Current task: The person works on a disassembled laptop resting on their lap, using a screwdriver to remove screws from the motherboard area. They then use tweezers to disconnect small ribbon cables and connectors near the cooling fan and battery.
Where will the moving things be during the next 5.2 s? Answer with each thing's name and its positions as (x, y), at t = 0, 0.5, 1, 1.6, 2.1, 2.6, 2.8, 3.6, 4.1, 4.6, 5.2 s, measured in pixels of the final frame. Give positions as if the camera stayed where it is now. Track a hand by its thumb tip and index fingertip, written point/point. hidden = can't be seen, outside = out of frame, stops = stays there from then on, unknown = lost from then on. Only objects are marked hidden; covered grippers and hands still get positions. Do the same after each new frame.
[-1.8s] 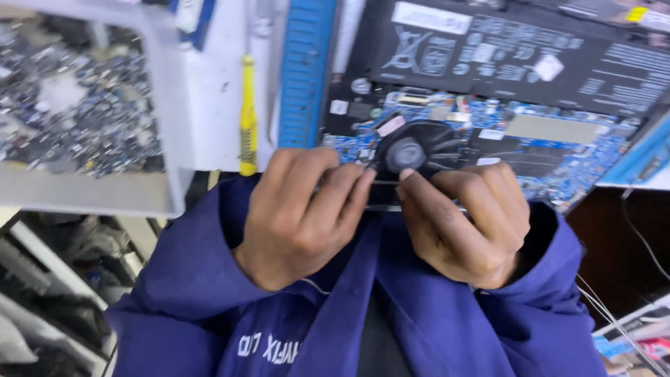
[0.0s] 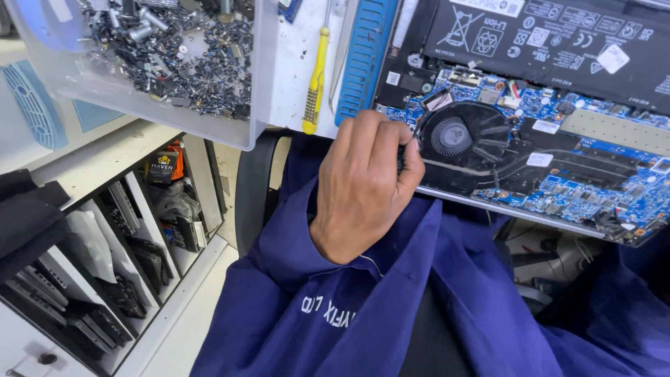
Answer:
curved metal tweezers: (340, 58) (340, 58) (340, 58) (340, 58) (444, 103) (577, 161) (518, 170) (466, 147) (468, 154) (470, 156) (478, 168)
thin black antenna wires: hidden hidden hidden hidden hidden (418, 115) (415, 118) (424, 119) (418, 112) (433, 122) (430, 123)
left hand: (406, 136)/(400, 143) (406, 140)/(397, 156) (418, 136)/(405, 155) (406, 129)/(400, 145) (413, 129)/(405, 145) (406, 128)/(402, 137) (408, 126)/(403, 129) (419, 127)/(412, 129) (413, 125)/(414, 115) (423, 128)/(427, 119) (421, 126)/(426, 114)

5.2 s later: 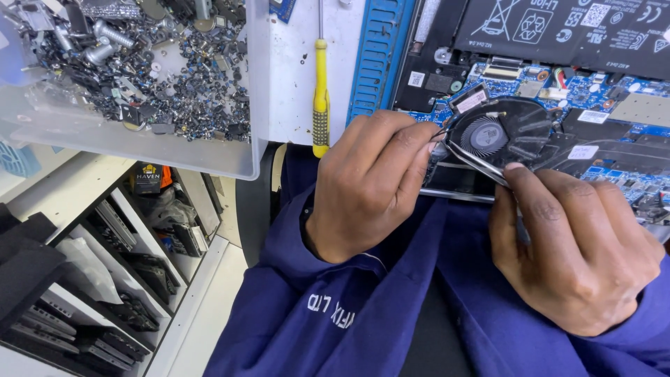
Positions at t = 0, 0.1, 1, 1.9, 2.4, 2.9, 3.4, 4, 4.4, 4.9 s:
curved metal tweezers: (494, 174) (495, 176) (480, 167) (480, 168) (477, 167) (475, 168) (471, 169) (473, 174) (524, 199) (548, 273)
thin black antenna wires: (440, 133) (438, 134) (435, 130) (434, 130) (433, 131) (428, 151) (428, 130) (424, 149) (413, 136) (438, 163)
left hand: (429, 138)/(433, 124) (427, 138)/(432, 125) (429, 136)/(431, 124) (425, 135)/(432, 123) (427, 134)/(429, 127) (421, 141)/(431, 130) (428, 127)/(428, 125) (415, 136)/(426, 130) (416, 136)/(418, 136) (438, 154)/(439, 150)
right hand: (506, 179)/(510, 166) (509, 186)/(512, 170) (499, 170)/(497, 166) (503, 174)/(499, 170) (500, 175)/(496, 169) (495, 172)/(494, 169) (491, 177)/(487, 168) (496, 179)/(489, 168) (527, 226)/(528, 213) (589, 330)/(548, 289)

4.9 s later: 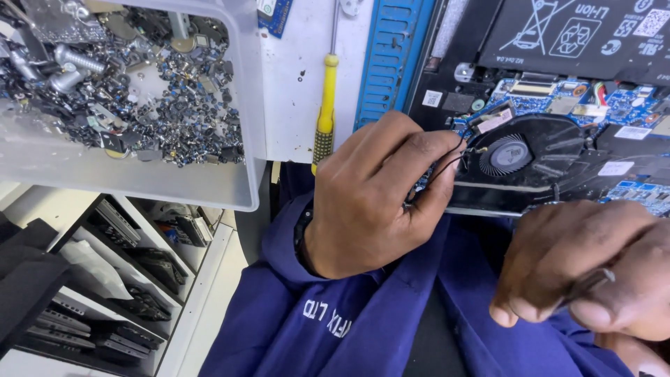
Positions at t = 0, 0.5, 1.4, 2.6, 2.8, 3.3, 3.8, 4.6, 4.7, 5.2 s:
curved metal tweezers: (582, 287) (550, 273) (528, 256) (532, 258) (526, 257) (523, 255) (527, 255) (542, 256) (539, 254) (536, 254)
thin black antenna wires: (452, 157) (443, 141) (430, 142) (425, 147) (426, 140) (429, 131) (427, 156) (420, 152) stops
left hand: (452, 147)/(453, 143) (433, 134)/(443, 133) (421, 132)/(431, 125) (410, 139)/(430, 123) (423, 132)/(429, 128) (425, 129)/(424, 125) (409, 142)/(435, 134) stops
right hand: (636, 361)/(586, 310) (511, 261)/(498, 196) (466, 210)/(472, 176) (464, 211)/(464, 173) (460, 210)/(463, 174) (461, 211)/(464, 172) (466, 210)/(464, 172) (481, 210)/(475, 181) (481, 207)/(473, 179) (471, 208)/(468, 174)

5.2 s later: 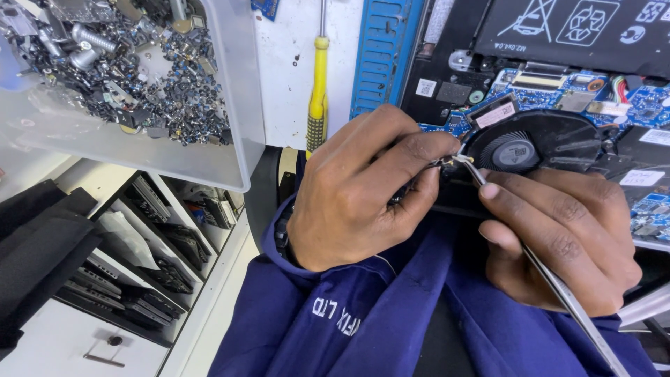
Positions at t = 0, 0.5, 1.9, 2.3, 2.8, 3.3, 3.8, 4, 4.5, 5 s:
curved metal tweezers: (550, 276) (557, 280) (505, 287) (528, 280) (536, 284) (548, 294) outside outside (585, 350) (579, 143)
thin black antenna wires: (440, 162) (442, 153) (447, 156) (447, 158) (447, 160) (437, 162) (448, 206) (448, 206) (448, 206) (446, 197)
cable connector with pink label: (494, 113) (494, 113) (494, 113) (494, 113) (494, 113) (494, 113) (494, 113) (494, 113) (494, 113) (506, 104)
left hand: (425, 148)/(451, 143) (440, 146)/(444, 143) (439, 150)/(451, 144) (427, 148)/(452, 145) (434, 150)/(451, 146) (442, 159)/(446, 152) (453, 207)/(444, 163) (438, 210)/(444, 172) (430, 190)/(455, 180) (441, 177)/(442, 174)
right hand: (486, 223)/(487, 188) (500, 228)/(495, 196) (458, 236)/(474, 202) (470, 235)/(480, 196) (473, 238)/(480, 197) (474, 242)/(479, 198) outside/(650, 300) (668, 351)/(635, 278) (590, 296)/(568, 265) (538, 151)/(503, 80)

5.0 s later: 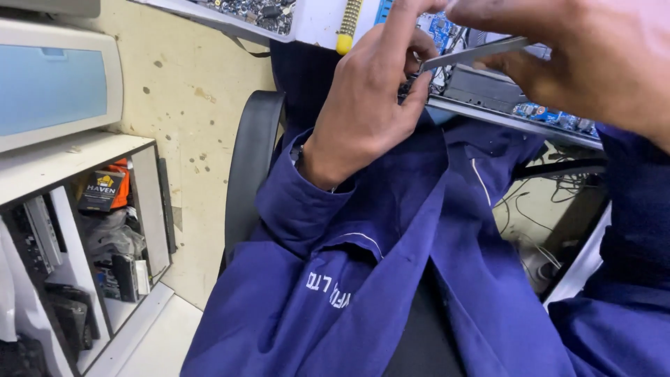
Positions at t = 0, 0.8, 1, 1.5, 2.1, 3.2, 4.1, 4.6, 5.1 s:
curved metal tweezers: (502, 46) (483, 38) (477, 60) (506, 45) (506, 36) (507, 40) (509, 47) (591, 66) (503, 117)
thin black antenna wires: (433, 68) (432, 53) (431, 70) (438, 73) (442, 72) hidden hidden hidden hidden
cable connector with pink label: (461, 27) outside (473, 16) (474, 31) (465, 47) (468, 40) (462, 51) (445, 48) hidden
left hand: (423, 76)/(441, 7) (433, 68)/(425, 61) (422, 74)/(425, 76) (422, 88)/(433, 88) (431, 86)/(443, 77) (452, 51)/(462, 34) (444, 50)/(452, 47) (441, 55)/(461, 49) (446, 44)/(467, 41)
right hand: (480, 62)/(456, 8) (450, 42)/(454, 35) (456, 56)/(460, 52) (472, 55)/(482, 44) (464, 40)/(488, 28) (488, 32)/(489, 34) (491, 41)/(488, 45) (558, 58)/(533, 52) (503, 92)/(482, 62)

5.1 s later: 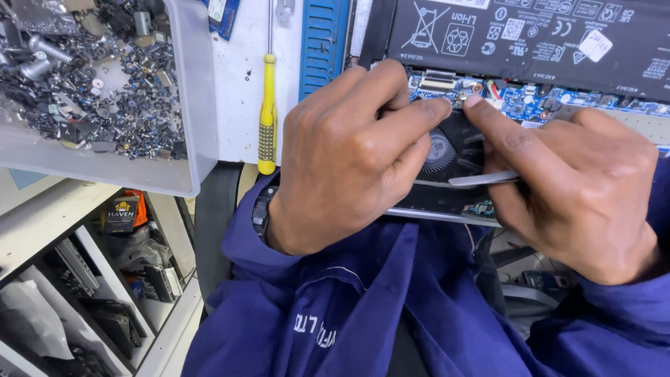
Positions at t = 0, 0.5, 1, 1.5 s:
curved metal tweezers: (502, 176) (487, 187) (496, 224) (492, 235)
left hand: (418, 107)/(443, 107) (429, 99)/(445, 101) (434, 116)/(451, 114) (435, 134)/(453, 133)
right hand: (504, 141)/(474, 106) (525, 151)/(461, 115) (513, 189)/(476, 146) (498, 194)/(478, 157)

